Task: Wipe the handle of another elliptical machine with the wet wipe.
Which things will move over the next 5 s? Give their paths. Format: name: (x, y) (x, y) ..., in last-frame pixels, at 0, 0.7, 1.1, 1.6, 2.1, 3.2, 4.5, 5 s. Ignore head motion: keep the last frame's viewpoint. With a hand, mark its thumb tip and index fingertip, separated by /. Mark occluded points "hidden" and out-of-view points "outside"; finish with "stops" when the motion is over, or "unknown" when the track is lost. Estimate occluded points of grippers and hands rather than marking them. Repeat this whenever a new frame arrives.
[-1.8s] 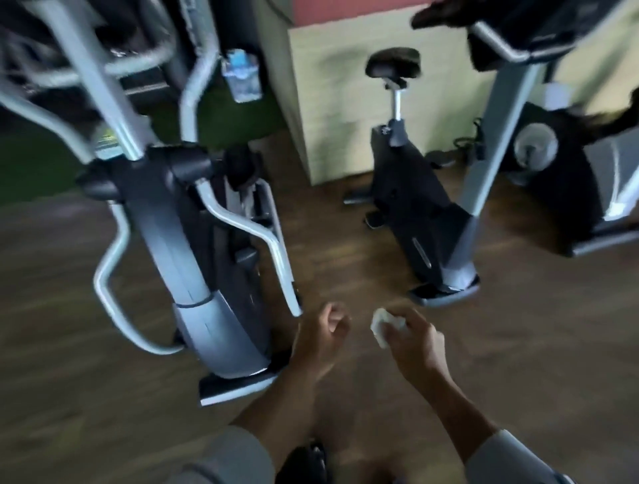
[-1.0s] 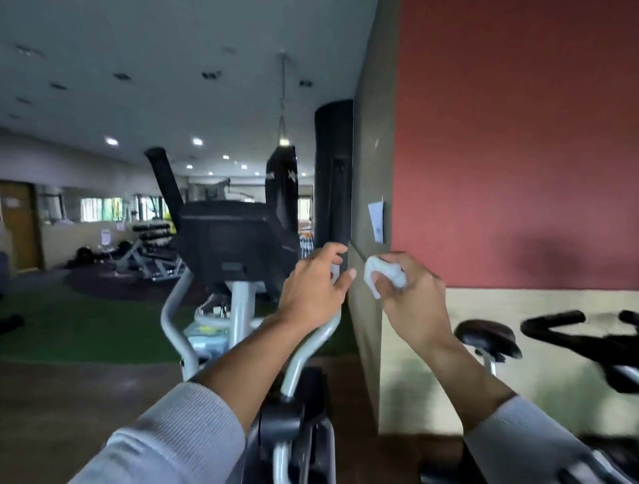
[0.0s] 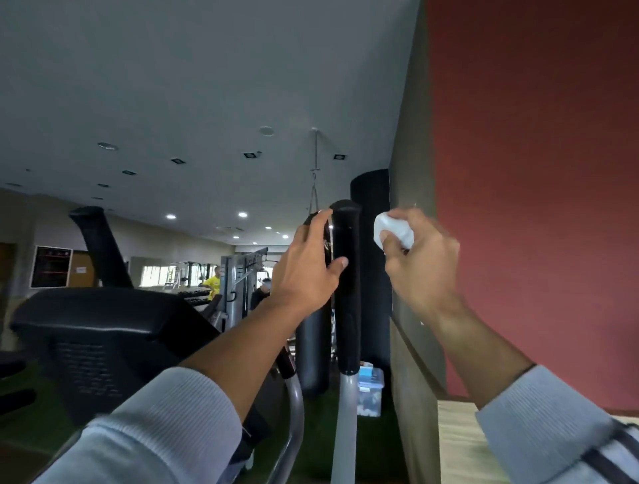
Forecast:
white wet wipe: (392, 230) (348, 230) (357, 257) (346, 263) (336, 247) (351, 273) (349, 319) (351, 307)
left hand: (345, 258)/(330, 207) (353, 278)/(327, 219) (349, 283)/(324, 225) (345, 287)/(326, 246) (345, 303)/(328, 263) (347, 310)/(328, 270) (347, 325)/(327, 281) (350, 329)/(326, 283)
right hand: (390, 233)/(388, 213) (351, 236)/(344, 222) (353, 259)/(348, 245) (345, 268)/(337, 252) (342, 252)/(338, 243) (349, 277)/(345, 263) (350, 325)/(340, 314) (353, 310)/(346, 296)

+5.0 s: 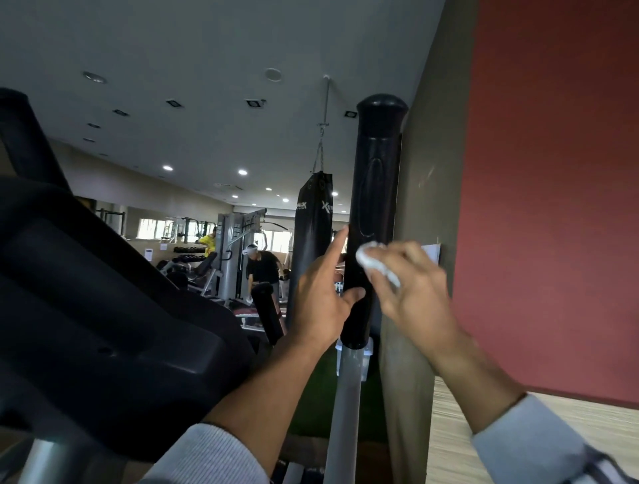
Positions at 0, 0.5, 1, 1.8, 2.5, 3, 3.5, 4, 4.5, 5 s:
white wet wipe: (373, 261) (380, 250) (375, 234) (363, 275) (377, 305) (368, 318) (356, 282) (372, 295) (381, 326) (376, 346)
left hand: (365, 291)/(342, 224) (360, 310)/(342, 247) (363, 314)/(343, 253) (356, 327)/(342, 270) (357, 332)/(340, 276) (357, 339)/(338, 278) (351, 345)/(339, 291) stops
right hand: (375, 266)/(368, 245) (380, 254)/(375, 235) (376, 235)/(371, 217) (361, 284)/(356, 265) (381, 309)/(372, 295) (373, 324)/(366, 307) (362, 289)/(356, 270) (378, 293)/(370, 280) (387, 327)/(380, 313) (379, 349)/(370, 337)

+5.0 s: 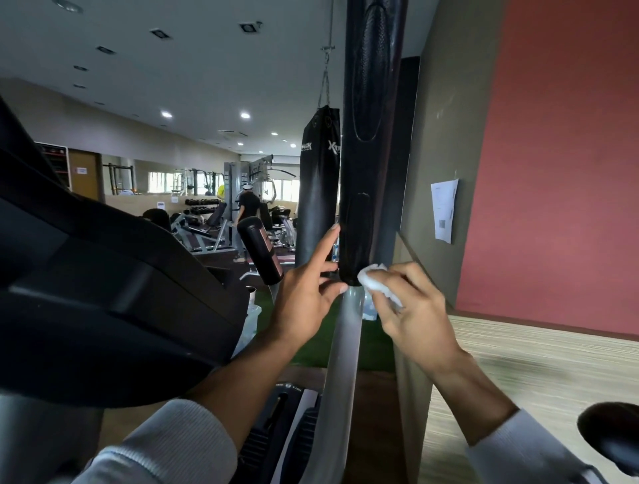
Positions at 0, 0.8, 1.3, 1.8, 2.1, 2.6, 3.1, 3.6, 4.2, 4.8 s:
white wet wipe: (375, 281) (345, 269) (349, 282) (348, 276) (345, 287) (360, 281) (366, 284) (363, 285) (362, 283) (376, 276)
left hand: (346, 287)/(331, 224) (340, 199)/(303, 162) (353, 220)/(329, 167) (353, 221)/(330, 168) (352, 225)/(325, 166) (352, 224)/(327, 169) (351, 225)/(325, 169) (352, 225)/(325, 171) (351, 226)/(327, 173) (354, 226)/(329, 174)
right hand: (379, 284)/(369, 272) (356, 282)/(345, 256) (355, 289)/(343, 268) (355, 288)/(345, 267) (359, 306)/(344, 287) (355, 287)/(351, 268) (358, 288)/(360, 276) (355, 286)/(358, 282) (356, 284)/(365, 287) (369, 277)/(378, 278)

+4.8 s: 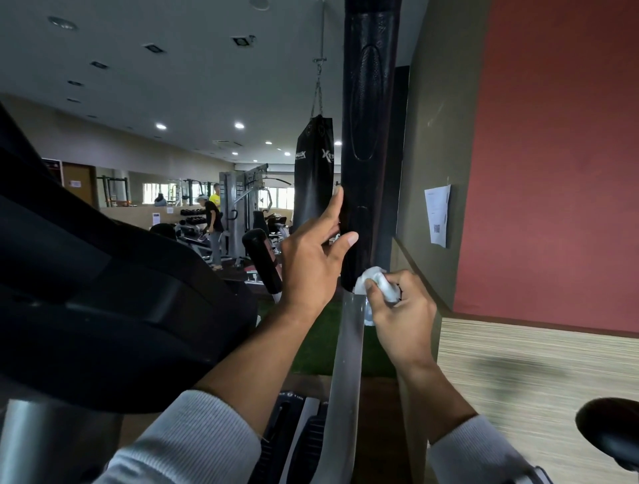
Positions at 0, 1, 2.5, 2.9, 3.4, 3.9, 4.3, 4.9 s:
white wet wipe: (377, 282) (370, 300) (378, 276) (371, 295) (377, 284) (377, 276) (407, 330) hidden
left hand: (355, 236)/(331, 189) (353, 235)/(332, 189) (353, 234)/(330, 191) (354, 236)/(330, 190) (354, 236)/(329, 192) (353, 238)/(327, 192) (377, 324)/(368, 285) unknown
right hand: (370, 284)/(379, 284) (363, 304)/(358, 293) (366, 279)/(378, 262) (364, 303)/(366, 285) (367, 289)/(371, 273) (368, 278)/(374, 263) (393, 331)/(397, 312) unknown

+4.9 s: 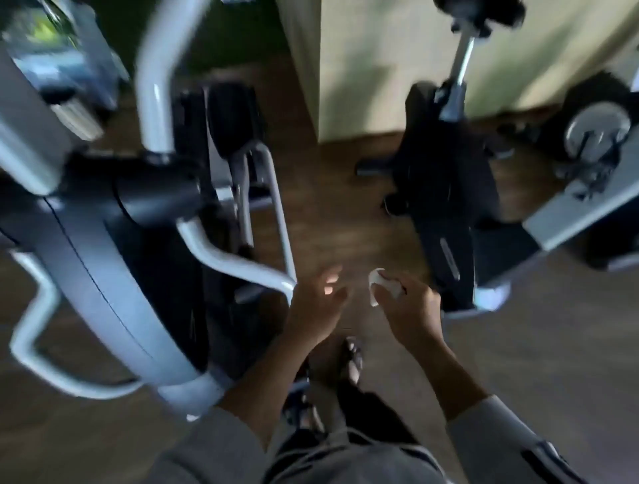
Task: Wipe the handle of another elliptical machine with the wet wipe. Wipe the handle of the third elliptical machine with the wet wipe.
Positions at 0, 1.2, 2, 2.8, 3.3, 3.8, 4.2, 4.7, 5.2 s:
white wet wipe: (382, 285) (547, 387) (438, 204) (345, 71) (286, 13) outside outside outside outside
left hand: (353, 286)/(341, 268) (484, 393)/(467, 375) (395, 205)/(385, 199) (330, 91)/(324, 86) (277, 32)/(263, 38) (248, 14)/(239, 19) outside outside outside
right hand: (375, 290)/(376, 275) (540, 389)/(539, 377) (433, 207)/(434, 198) (344, 73)/(340, 69) (281, 14)/(278, 11) outside outside outside outside

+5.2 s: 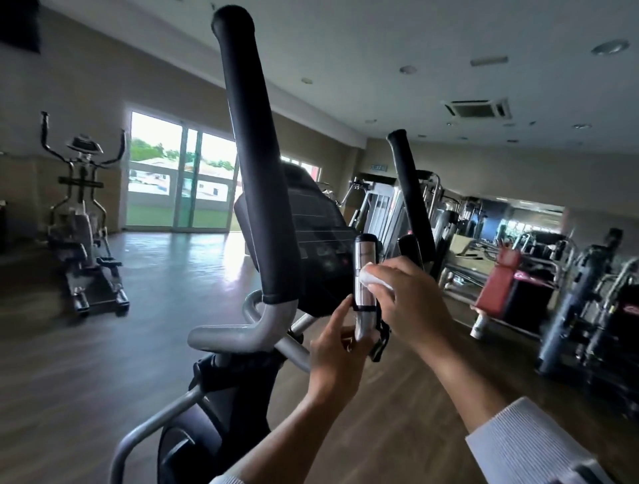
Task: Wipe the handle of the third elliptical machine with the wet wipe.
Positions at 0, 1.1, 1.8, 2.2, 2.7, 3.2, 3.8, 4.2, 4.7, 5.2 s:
white wet wipe: (372, 278) (358, 296) (368, 264) (375, 249) (353, 256) (371, 263) (363, 244) (362, 253) (363, 291) (362, 309)
left hand: (377, 331)/(357, 292) (368, 341)/(351, 293) stops
right hand: (370, 285)/(362, 271) (351, 296)/(350, 291) (360, 272)/(357, 255) (365, 255)/(376, 248) (347, 261)/(347, 251) (359, 268)/(367, 256) (357, 246)/(359, 235) (354, 254)/(357, 242) (354, 297)/(352, 283) (353, 314)/(351, 302)

